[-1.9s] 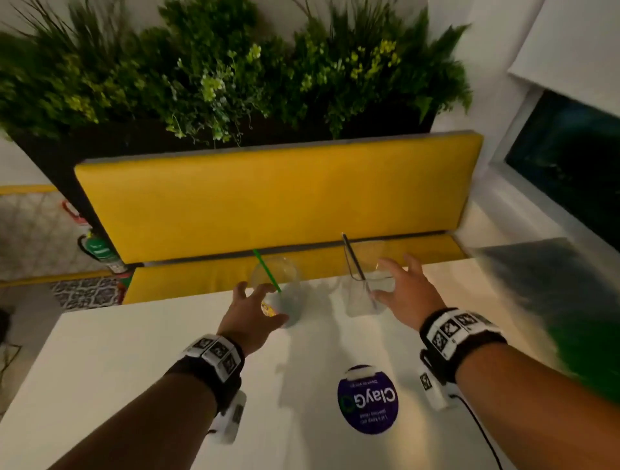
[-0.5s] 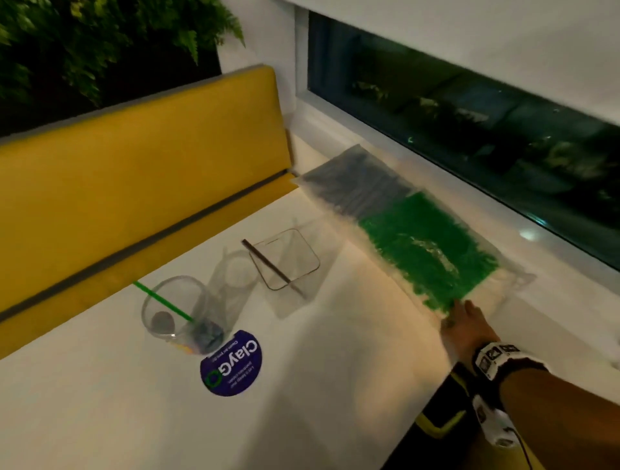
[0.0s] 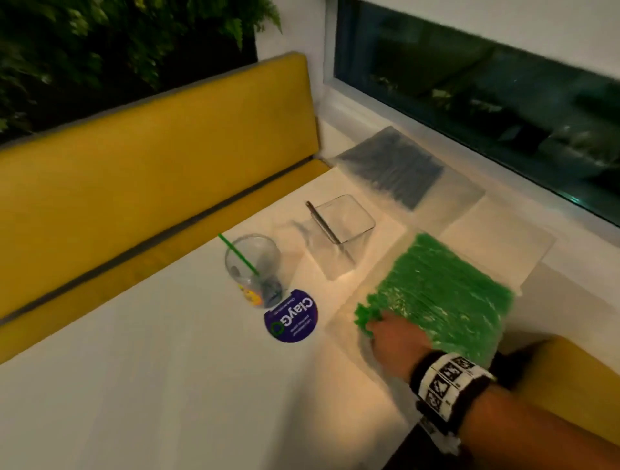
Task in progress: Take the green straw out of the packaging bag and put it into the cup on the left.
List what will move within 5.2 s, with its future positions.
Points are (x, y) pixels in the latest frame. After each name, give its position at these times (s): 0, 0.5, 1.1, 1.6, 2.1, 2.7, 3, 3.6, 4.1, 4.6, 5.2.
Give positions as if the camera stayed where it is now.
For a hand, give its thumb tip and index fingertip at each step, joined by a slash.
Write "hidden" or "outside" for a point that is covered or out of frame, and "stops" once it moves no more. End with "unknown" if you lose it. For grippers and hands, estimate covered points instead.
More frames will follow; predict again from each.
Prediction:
clear bag of green straws: hidden hidden (366, 368) (386, 335) (369, 337) (365, 347) (350, 366) (340, 355) (339, 369) (320, 359) (328, 366)
bunch of green straws: hidden hidden hidden hidden hidden hidden hidden hidden hidden (328, 306) (337, 324)

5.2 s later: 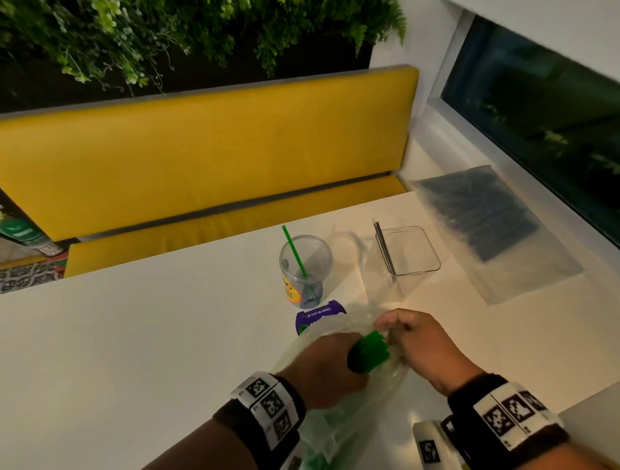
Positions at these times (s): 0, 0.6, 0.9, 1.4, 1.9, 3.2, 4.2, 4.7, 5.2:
clear bag of green straws: (344, 392) (340, 385) (343, 385) (337, 383) (341, 382) (363, 400) (352, 381) (352, 383) (362, 397)
bunch of green straws: (366, 354) (271, 199) (296, 237) (306, 252) (306, 252) (306, 252) hidden hidden hidden
bunch of green straws: hidden hidden hidden hidden hidden (365, 351) (320, 276) (306, 253) hidden
left hand: (365, 374)/(367, 360) (289, 166)/(277, 160) (315, 224)/(301, 219) (300, 229)/(263, 187) (375, 366)/(358, 341) (390, 365)/(392, 361) (348, 284)/(318, 216) (312, 216)/(310, 209) (365, 316)/(366, 316)
right hand: (396, 331)/(375, 332) (400, 348)/(378, 343) (401, 349)/(379, 343) (391, 349)/(374, 331) (387, 366)/(364, 329) (406, 343)/(381, 322) (400, 348)/(373, 327) (400, 347)/(374, 327) (379, 343)/(366, 318)

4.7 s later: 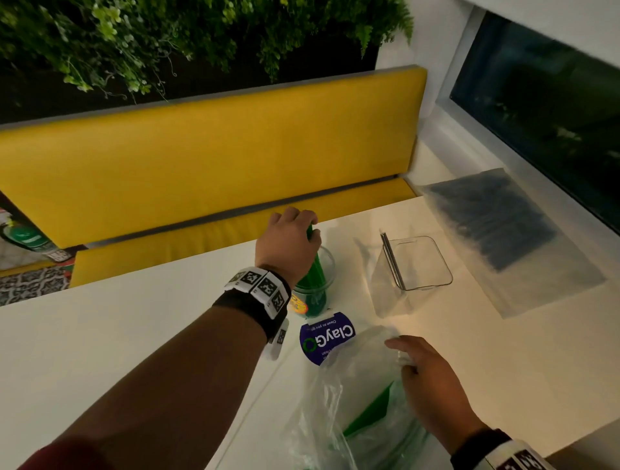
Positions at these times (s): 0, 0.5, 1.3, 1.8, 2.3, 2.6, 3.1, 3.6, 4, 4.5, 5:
clear bag of green straws: (358, 405) (370, 423) (370, 427) (347, 406) (345, 403) (336, 401) (335, 406) (334, 413) (337, 423) (351, 438) (337, 418)
bunch of green straws: hidden hidden (376, 396) (357, 382) (276, 236) (273, 215) hidden hidden hidden hidden hidden
bunch of green straws: hidden hidden hidden hidden hidden hidden hidden hidden (362, 393) (369, 404) (352, 343)
left hand: (316, 228)/(314, 220) (372, 341)/(373, 340) (382, 410)/(375, 413) (359, 404)/(361, 401) (309, 216)/(306, 212) (289, 196)/(281, 193) (311, 232)/(259, 182) (341, 266)/(341, 244) (366, 402)/(350, 382) (359, 427)/(366, 413) (354, 373)/(354, 368)
right hand: (410, 367)/(382, 345) (387, 363)/(374, 336) (403, 375)/(375, 372) (373, 354)/(361, 348) (390, 347)/(369, 343) (387, 352)/(366, 351) (393, 358)/(370, 354) (364, 374)/(368, 353) (375, 382)/(365, 392) (404, 377)/(378, 374) (379, 355)/(371, 326)

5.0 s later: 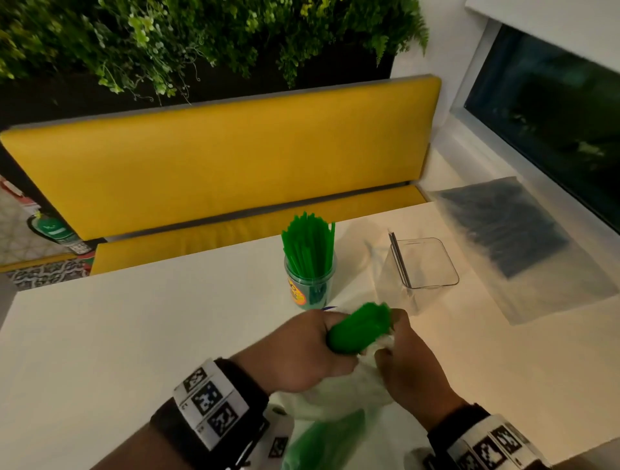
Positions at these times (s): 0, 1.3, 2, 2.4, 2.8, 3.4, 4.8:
clear bag of green straws: (339, 407) (314, 363) (325, 391) (329, 399) (329, 391) (370, 403) (326, 361)
bunch of green straws: (356, 331) (328, 242) hidden hidden hidden hidden hidden
bunch of green straws: hidden hidden (333, 412) (334, 409) (335, 401) (308, 346) (272, 193)
left hand: (357, 360)/(358, 355) (344, 252)/(339, 210) (326, 362)/(339, 364) (360, 387)/(364, 361) (356, 367)/(363, 369) (334, 343)/(331, 332) (292, 187)/(288, 190)
right hand: (383, 349)/(376, 320) (341, 304)/(324, 266) (347, 335)/(348, 289) (365, 393)/(357, 384) (378, 364)/(383, 364) (417, 384)/(418, 389) (318, 260)/(331, 270)

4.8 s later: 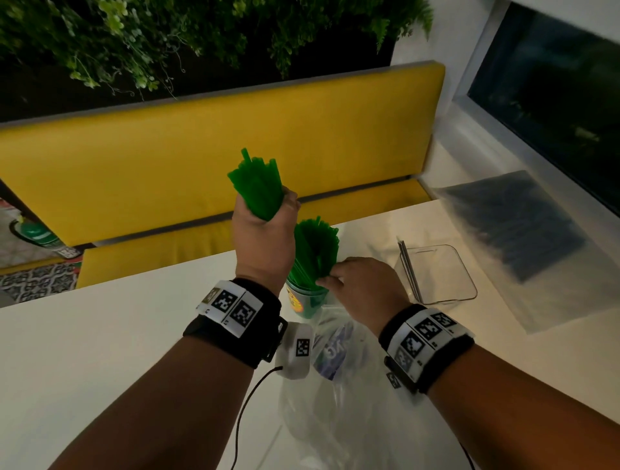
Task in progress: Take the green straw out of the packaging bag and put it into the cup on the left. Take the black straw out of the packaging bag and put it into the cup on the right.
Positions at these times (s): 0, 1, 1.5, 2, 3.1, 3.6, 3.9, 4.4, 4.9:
bunch of green straws: (266, 204) (293, 252) hidden hidden hidden hidden hidden hidden hidden
left hand: (290, 196)/(285, 199) (322, 260)/(283, 216) (348, 263)/(337, 216) (347, 213)/(346, 187) (330, 258)/(314, 215) unknown
right hand: (320, 274)/(335, 284) (321, 284)/(327, 285) (317, 289)/(331, 284) (315, 291)/(327, 280) (368, 309)/(386, 314) unknown

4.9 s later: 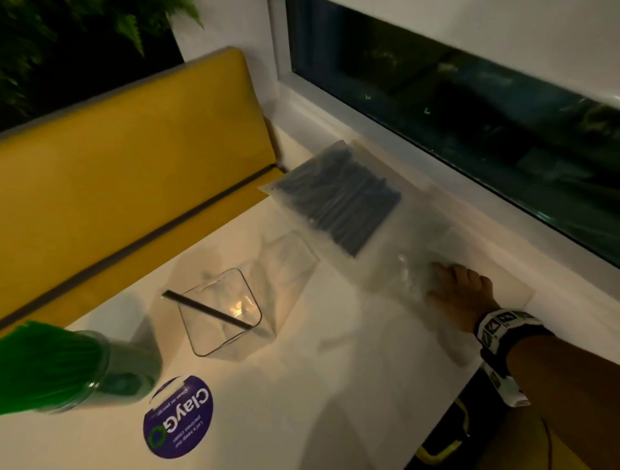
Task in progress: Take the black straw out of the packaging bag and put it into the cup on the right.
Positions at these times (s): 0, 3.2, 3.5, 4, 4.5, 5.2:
clear bag of black straws: (351, 211) hidden outside outside outside outside

